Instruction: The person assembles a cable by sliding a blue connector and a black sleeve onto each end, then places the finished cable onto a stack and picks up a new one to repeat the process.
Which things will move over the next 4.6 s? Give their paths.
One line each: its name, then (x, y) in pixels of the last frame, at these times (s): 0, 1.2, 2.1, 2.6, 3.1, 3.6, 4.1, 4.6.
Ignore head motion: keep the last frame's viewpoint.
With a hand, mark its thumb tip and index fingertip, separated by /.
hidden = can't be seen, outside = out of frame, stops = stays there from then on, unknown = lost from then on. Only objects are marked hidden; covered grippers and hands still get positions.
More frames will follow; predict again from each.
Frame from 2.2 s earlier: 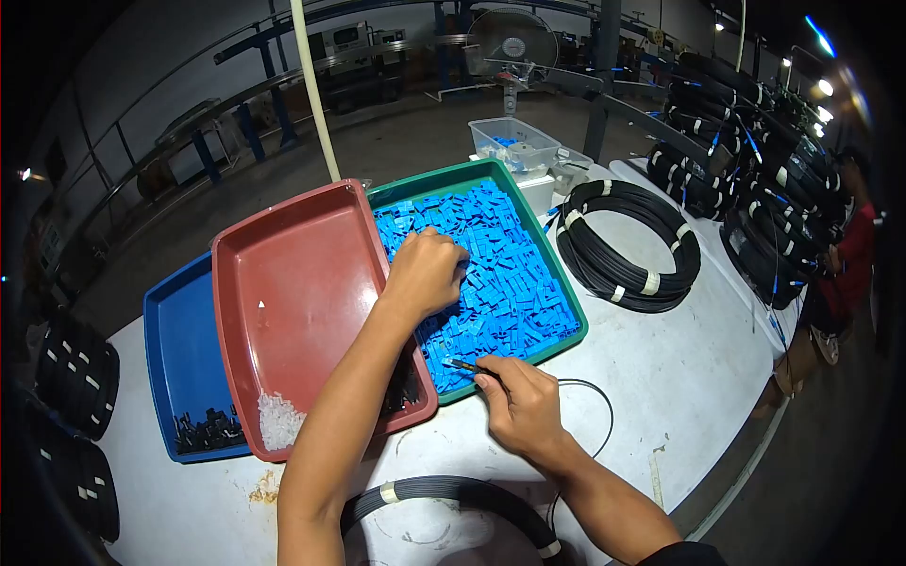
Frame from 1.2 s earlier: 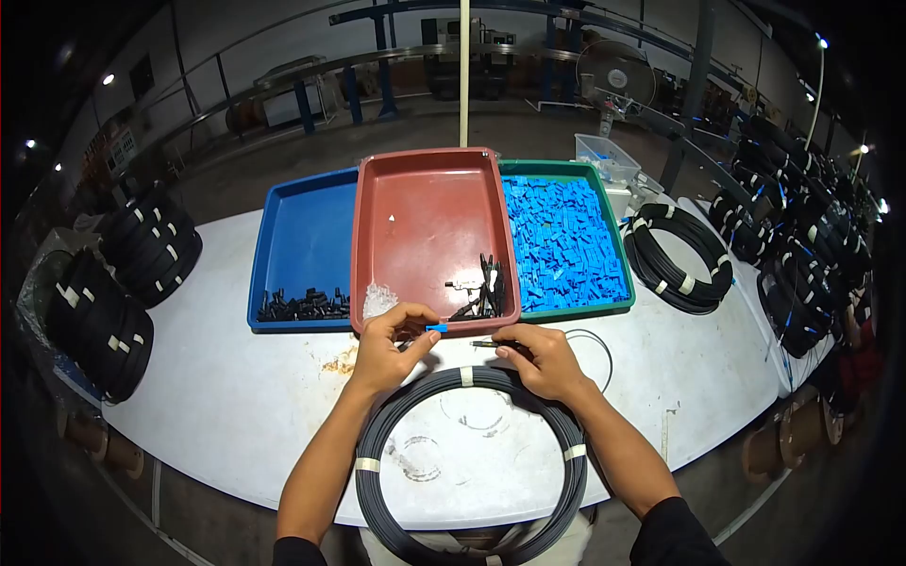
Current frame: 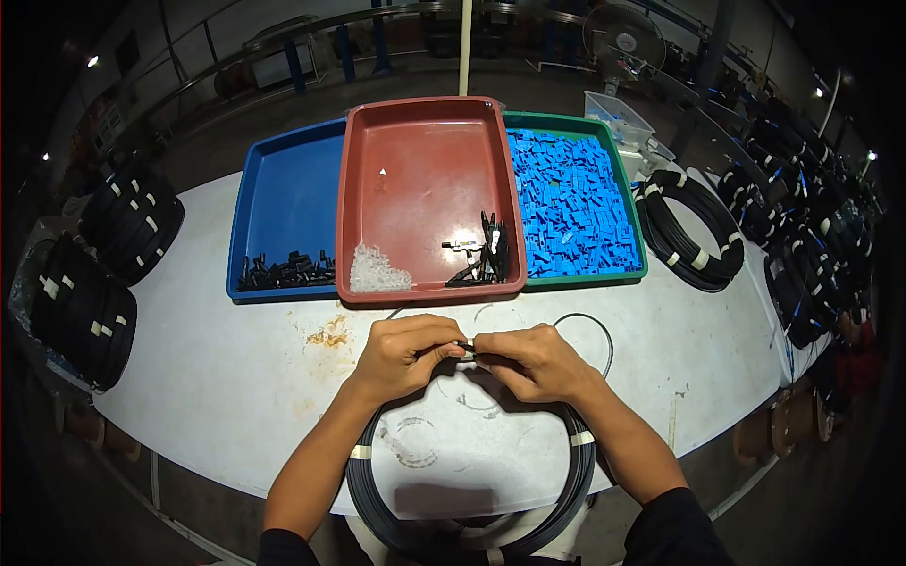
blue connector housing: hidden (438, 322) (449, 351) (454, 352) (466, 347) hidden hidden hidden
left hand: (461, 345)/(461, 336) (438, 327)/(422, 280) (457, 357)/(463, 317) (464, 359)/(468, 318) (468, 355)/(471, 338) (475, 356)/(477, 343) (471, 358)/(476, 341) (476, 366)/(479, 352)
right hand: (488, 369)/(470, 346) (503, 334)/(503, 322) (488, 356)/(494, 347) (485, 352)/(487, 346) (487, 350)/(489, 337) (493, 357)/(497, 347) (497, 355)/(491, 353) (493, 364)/(498, 357)

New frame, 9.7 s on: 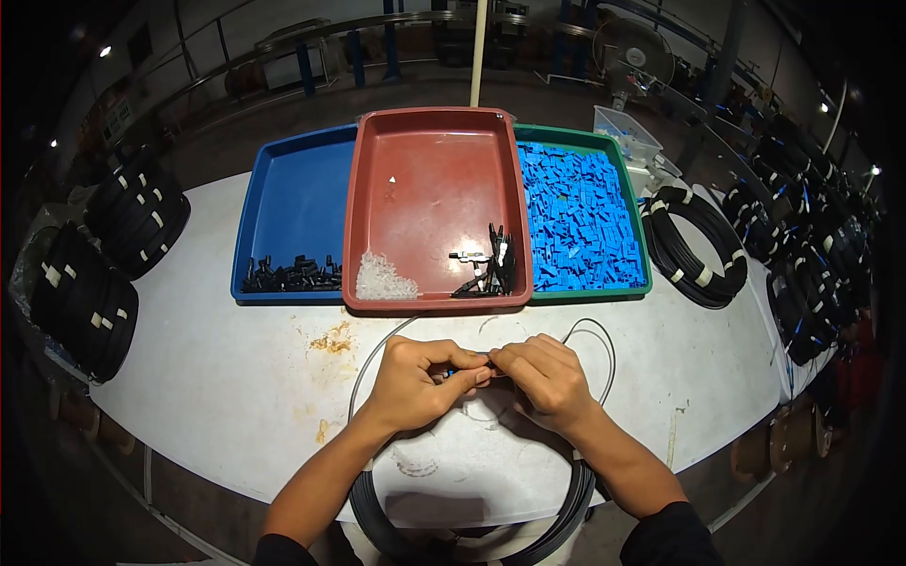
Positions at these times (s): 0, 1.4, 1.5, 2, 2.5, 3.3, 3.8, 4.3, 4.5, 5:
blue connector housing: (449, 374) hidden hidden (455, 358) (457, 362) (456, 361) (457, 362) (453, 361) (434, 355) (415, 344)
left hand: (483, 374)/(483, 364) (472, 377)/(480, 374) (467, 377)/(475, 370) (473, 369)/(470, 309) (475, 374)/(472, 307) (475, 370)/(475, 315) (475, 368)/(479, 318) (469, 369)/(472, 322) (451, 363)/(450, 320) (377, 323)/(377, 307)
right hand: (503, 375)/(496, 356) (491, 364)/(487, 364) (489, 368)/(487, 360) (494, 361)/(496, 348) (496, 361)/(497, 353) (498, 361)/(499, 352) (495, 363)/(500, 353) (492, 366)/(495, 354) (492, 365)/(488, 343) (484, 385)/(478, 352)

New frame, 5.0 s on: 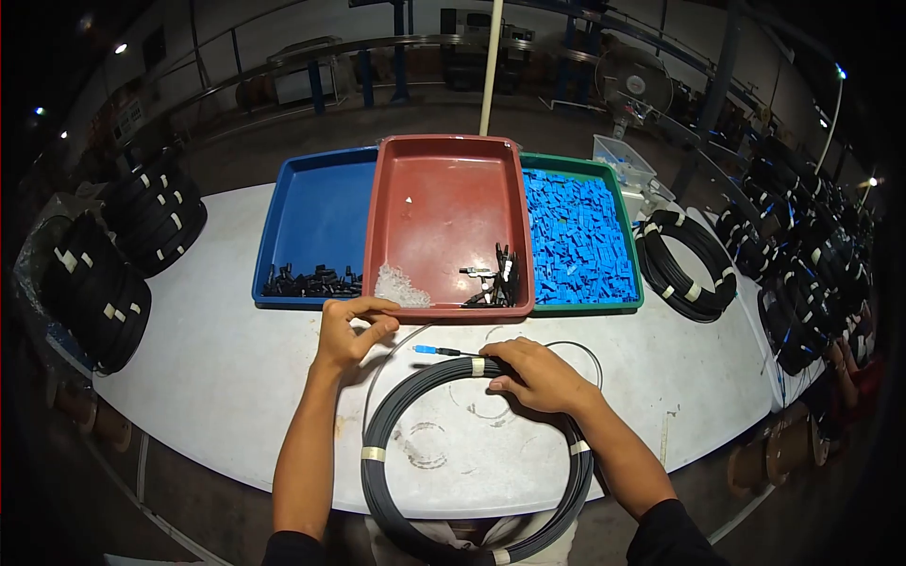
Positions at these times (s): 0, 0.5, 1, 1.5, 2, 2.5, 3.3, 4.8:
black cable coil with tape bands: (477, 460) (475, 464) (479, 461) (478, 456) (546, 444) (527, 436) (471, 453) (416, 459)
blue connector housing: (426, 350) (394, 342) (406, 307) (560, 251) (632, 298) (635, 339) (592, 385) (592, 385)
left hand: (396, 326)/(396, 312) (378, 306)/(379, 313) (341, 286)/(356, 302) (438, 336)/(442, 329) (476, 374)/(449, 301) (457, 392)/(454, 330) (399, 404)/(415, 345) (358, 413)/(365, 364)
right hand: (490, 385)/(486, 355) (432, 397)/(444, 359) (441, 377)/(472, 341) (507, 305)/(525, 277) (580, 349)/(573, 294) (574, 347)/(569, 313) (607, 358)/(599, 316) (356, 296)/(360, 294)

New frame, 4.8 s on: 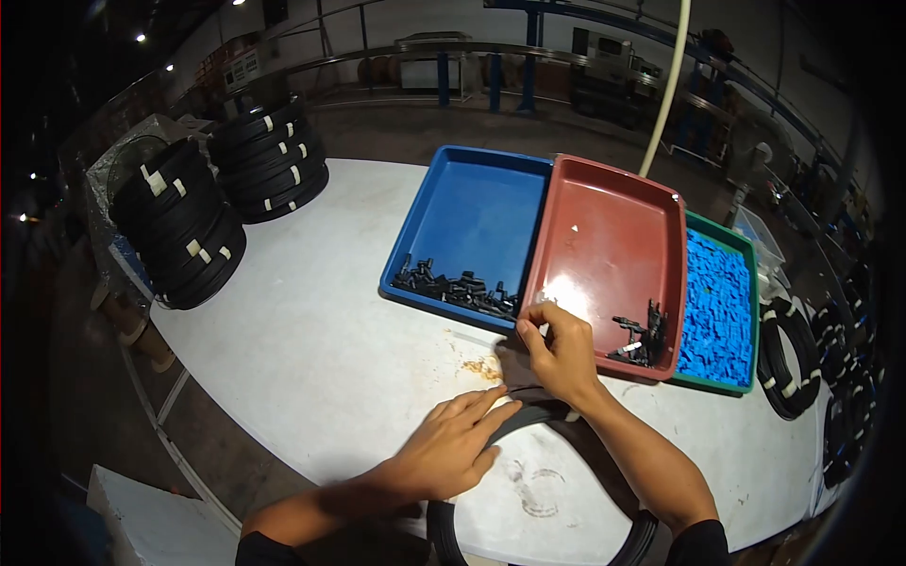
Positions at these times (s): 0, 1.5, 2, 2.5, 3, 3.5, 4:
black cable coil with tape bands: (541, 509) (543, 492) (543, 491) (544, 490) (543, 496) (558, 521) (585, 528)
short black sleeve cap: hidden hidden hidden hidden (440, 263) (483, 252) (620, 338)
left hand: (489, 449)/(515, 401) (428, 263)/(434, 260) (434, 265)/(440, 258) (425, 275)/(431, 263) (434, 270)/(441, 261) (480, 253)/(481, 244) (619, 340)/(618, 329)
right hand: (525, 324)/(527, 323) (508, 359)/(510, 353) (507, 360)/(509, 356) (505, 359)/(507, 358) (503, 368)/(504, 365) (523, 386)/(525, 380) (669, 371)/(669, 372)

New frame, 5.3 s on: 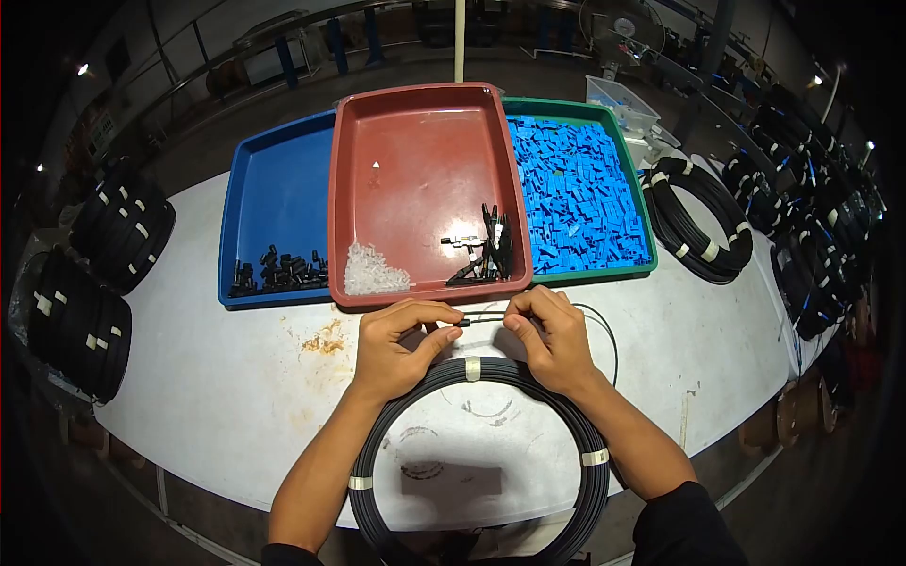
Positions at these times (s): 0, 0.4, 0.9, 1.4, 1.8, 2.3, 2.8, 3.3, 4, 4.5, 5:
black cable coil with tape bands: (480, 467) (479, 466) (480, 466) (482, 467) (482, 469) (487, 468) (490, 464) (482, 448) (481, 455) (482, 479) (481, 480)
short black sleeve cap: (462, 323) (460, 323) (475, 339) (481, 338) hidden hidden hidden hidden hidden hidden hidden
slim black connector body: hidden hidden hidden hidden hidden hidden hidden (483, 225) (484, 201) (425, 268) (470, 329)
left hand: (454, 332)/(453, 319) (452, 330)/(451, 318) (464, 348)/(468, 333) (464, 345)/(463, 335) (470, 351)/(471, 340) (452, 338)/(454, 325) (479, 234)/(480, 214) (480, 207)/(475, 198) (476, 201)/(465, 201) (444, 283)/(429, 251) (464, 346)/(453, 300)
right hand: (511, 318)/(516, 318) (508, 325)/(513, 326) (500, 337)/(506, 335) (495, 339)/(500, 331) (492, 356)/(487, 339) stops

